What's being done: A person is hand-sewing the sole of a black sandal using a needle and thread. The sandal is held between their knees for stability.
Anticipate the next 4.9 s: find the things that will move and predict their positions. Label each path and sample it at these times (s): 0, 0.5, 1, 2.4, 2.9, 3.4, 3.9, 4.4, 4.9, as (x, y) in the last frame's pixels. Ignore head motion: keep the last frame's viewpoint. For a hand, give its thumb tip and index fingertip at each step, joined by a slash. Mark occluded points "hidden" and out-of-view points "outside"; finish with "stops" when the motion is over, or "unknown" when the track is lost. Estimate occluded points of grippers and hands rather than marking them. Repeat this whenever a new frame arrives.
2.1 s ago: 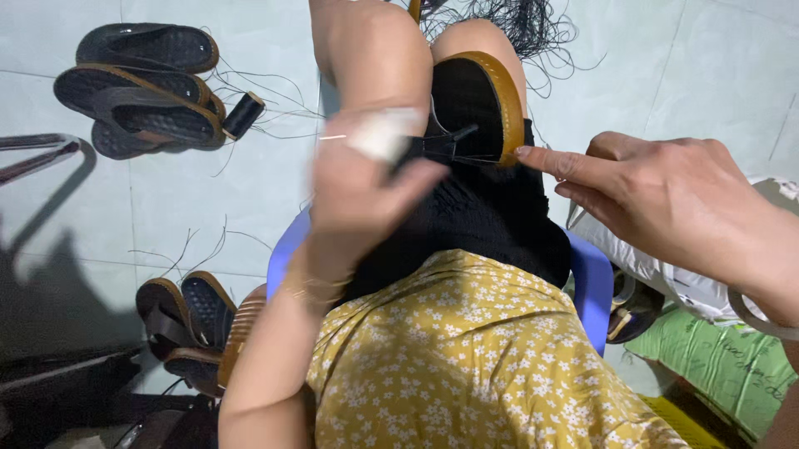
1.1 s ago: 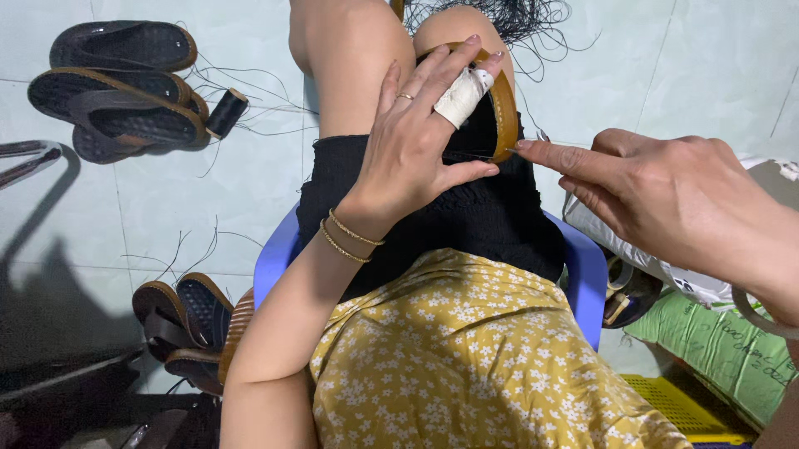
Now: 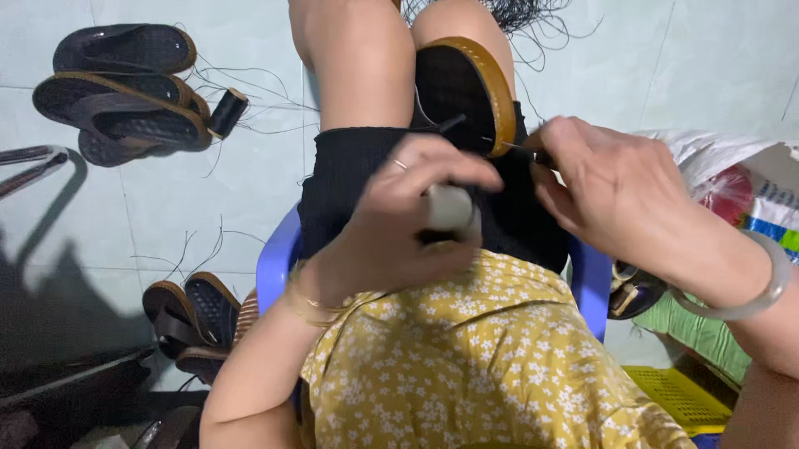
black sandal with tan sole: (464, 95) (464, 95) (466, 90) (448, 100) (448, 100) (448, 100) (448, 100) (471, 100) (467, 99)
wooden-handled sewing awl: (532, 153) (531, 145) hidden (663, 85) (575, 183) (657, 73) (510, 136) (524, 136) (533, 144)
black sewing thread strand: (472, 152) (478, 160) (550, 159) (503, 166) (340, 79) (347, 131) (450, 141) (459, 143) (468, 145)
left hand: (467, 225)/(475, 196) (467, 169)/(446, 149) (491, 152)/(509, 114) (360, 155)/(383, 165) outside (214, 122)/(215, 108) (422, 154)/(381, 90) (507, 165)/(486, 60) (498, 166)/(482, 104)
right hand: (541, 170)/(549, 153) (554, 179)/(515, 135) unknown

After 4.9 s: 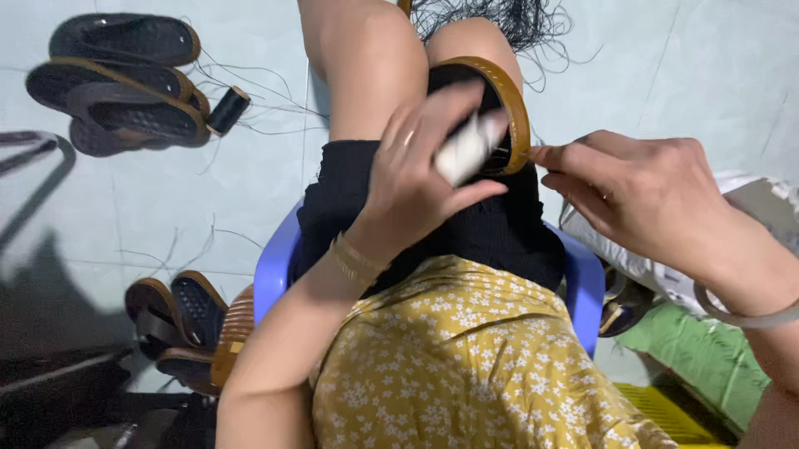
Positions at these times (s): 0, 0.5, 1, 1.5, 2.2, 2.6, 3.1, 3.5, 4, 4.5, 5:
black sandal with tan sole: (483, 112) (487, 110) (504, 106) (510, 104) (510, 104) (510, 104) (510, 104) (510, 104) (510, 104) (485, 125) (481, 95)
wooden-handled sewing awl: (543, 160) (533, 161) (563, 172) (662, 242) (569, 180) (607, 171) (593, 162) (580, 183) (716, 50) (618, 65) (545, 77)
black sewing thread strand: (481, 157) (491, 159) (536, 164) (424, 95) (403, 90) (379, 85) (519, 169) (376, 67) (384, 142) (393, 150) (401, 157)
left hand: (509, 178)/(499, 118) (489, 169)/(472, 168) (505, 163)/(530, 128) (393, 79)/(387, 43) (502, 184)/(495, 203) (461, 163)/(493, 116) (371, 105)/(398, 77) outside (323, 144)/(339, 113) (104, 220)/(101, 201) (468, 186)/(463, 156)
right hand: (550, 179)/(542, 160) (542, 176)/(517, 137) (663, 202)/(580, 166) (622, 242)/(596, 219) (517, 185)/(524, 183) (602, 190)/(555, 136) (550, 170)/(545, 121) (553, 153)/(566, 188) (646, 14)/(627, 31) (506, 117)/(483, 78) (515, 82)/(505, 53)

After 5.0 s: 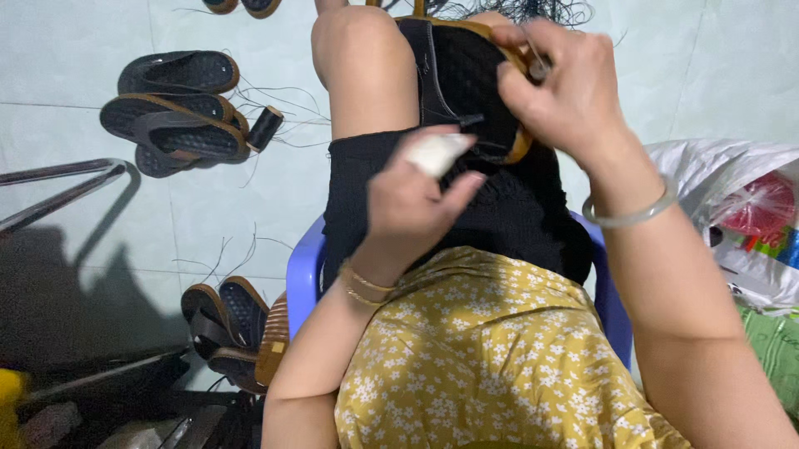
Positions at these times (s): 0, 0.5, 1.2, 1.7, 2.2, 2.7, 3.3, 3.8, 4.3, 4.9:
black sandal with tan sole: (468, 87) (454, 95) (468, 90) (471, 92) (476, 86) (459, 94) (459, 94) (459, 94) (459, 95) (443, 97)
wooden-handled sewing awl: (538, 65) (567, 134) (523, 163) (526, 161) (535, 158) (531, 165) (522, 169) (548, 175) (634, 215) (546, 184)
black sewing thread strand: (400, 154) (409, 160) hidden hidden hidden (472, 171) (468, 164) (470, 178) (555, 185) (372, 104)
left hand: (468, 178)/(461, 149) (348, 178)/(327, 122) (501, 187)/(497, 88) (507, 186)/(504, 87) (517, 178)/(516, 86) (462, 203)/(460, 185) (455, 160)/(463, 140) (476, 198)/(489, 133) (480, 165)/(506, 127) (429, 170)/(434, 139)
right hand: (509, 74)/(496, 46) (568, 146)/(545, 109) (561, 201)/(520, 161) (561, 203)/(526, 155) (542, 176)/(526, 156) (542, 184)/(527, 150) (522, 187)/(512, 145) (583, 205)/(533, 163) (697, 256)/(643, 217) (512, 190)/(519, 190)

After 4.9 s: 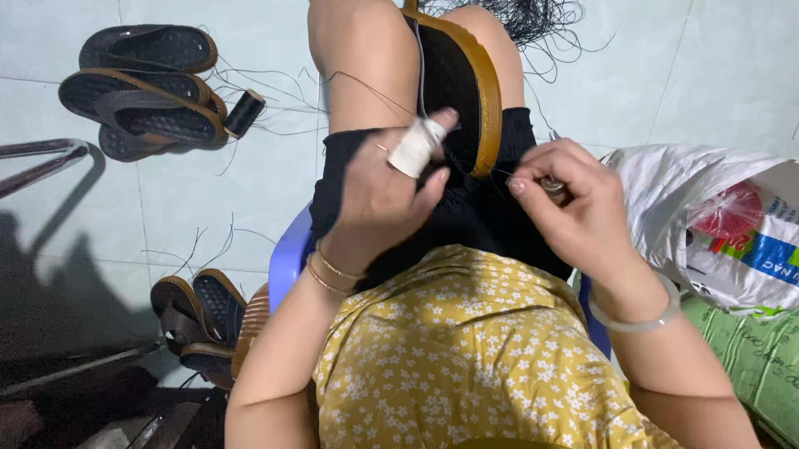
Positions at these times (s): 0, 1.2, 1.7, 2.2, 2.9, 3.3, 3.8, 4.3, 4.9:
black sandal with tan sole: (458, 90) (458, 90) (458, 90) (458, 90) (475, 82) (476, 77) (485, 95) (485, 95) (470, 88)
wooden-handled sewing awl: (551, 183) (577, 188) (545, 163) (516, 139) (534, 145) (557, 146) (538, 180) (531, 183) (621, 218)
black sewing thread strand: (375, 92) (385, 55) (395, 106) (403, 144) (480, 151) (486, 161) (495, 175) (485, 173) (556, 190)
left hand: (433, 165)/(440, 133) outside (518, 152)/(472, 145) (244, 108)/(241, 104) (512, 180)/(515, 74) (514, 171)/(526, 73) (470, 225)/(461, 223) (471, 189)/(483, 148) (479, 162)/(510, 133)
right hand: (517, 188)/(523, 188) (577, 174)/(576, 194) (669, 94)/(641, 132) (567, 176)/(521, 130) (581, 181)/(534, 133) (543, 162)/(544, 155) (548, 200)/(543, 186) (533, 201)/(525, 163) (671, 262)/(630, 219)

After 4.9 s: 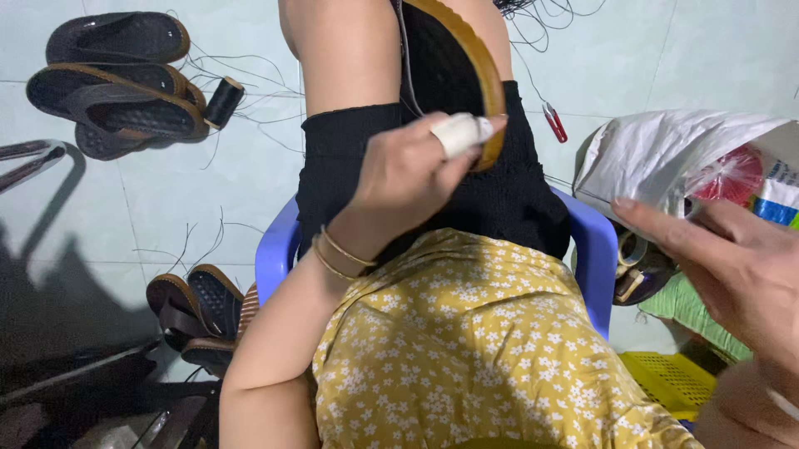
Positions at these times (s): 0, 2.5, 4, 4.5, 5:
wooden-handled sewing awl: (618, 205) (591, 136) (535, 151) (520, 166) (625, 195)
black sewing thread strand: (549, 178) (385, 138) (475, 156) (471, 180) (561, 169)
left hand: (467, 153)/(499, 121) (124, 110)/(138, 104) (460, 178)/(444, 187) (462, 179)/(472, 120) (483, 156)/(512, 118)
right hand: (669, 249)/(627, 206) (584, 156)/(560, 116) (534, 176)/(540, 155) (540, 180)/(511, 140) (704, 207)/(627, 194)

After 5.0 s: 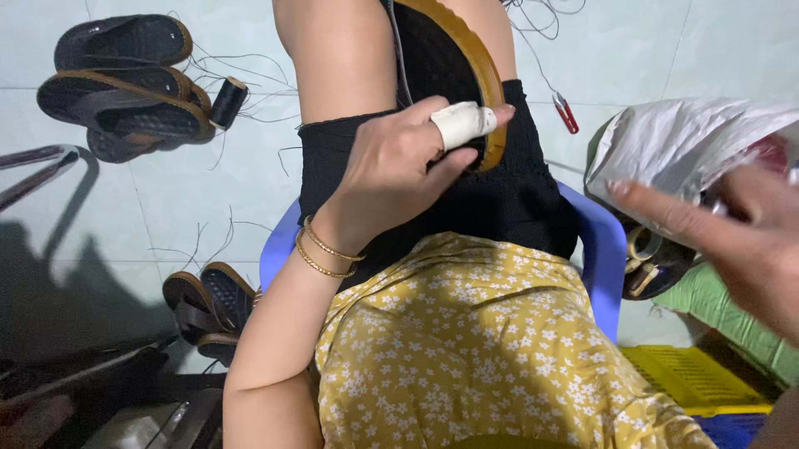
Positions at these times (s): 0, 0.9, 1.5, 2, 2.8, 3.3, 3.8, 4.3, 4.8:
black sandal with tan sole: (449, 77) (431, 76) (431, 76) (431, 76) (431, 76) (457, 93) (444, 91) (453, 90) (459, 90)
wooden-handled sewing awl: (624, 190) (532, 177) (559, 159) (585, 142) (547, 127) (529, 119) (568, 109) (511, 176) (521, 171)
black sewing thread strand: (556, 166) (342, 69) (493, 154) (338, 64) (344, 136) (362, 159) (381, 183) (460, 173) (460, 173)
left hand: (474, 156)/(502, 116) (435, 173)/(457, 149) (357, 193)/(313, 214) outside outside (442, 217)/(425, 162) (196, 223)/(149, 188) (476, 204)/(476, 99) (484, 203)/(492, 96)
right hand: (707, 200)/(625, 190) (502, 164)/(486, 171) (770, 62)/(753, 50) (566, 134)/(571, 177) outside (497, 114)/(484, 71) (556, 138)/(536, 105) (547, 216)/(503, 171) (553, 207)/(512, 163)

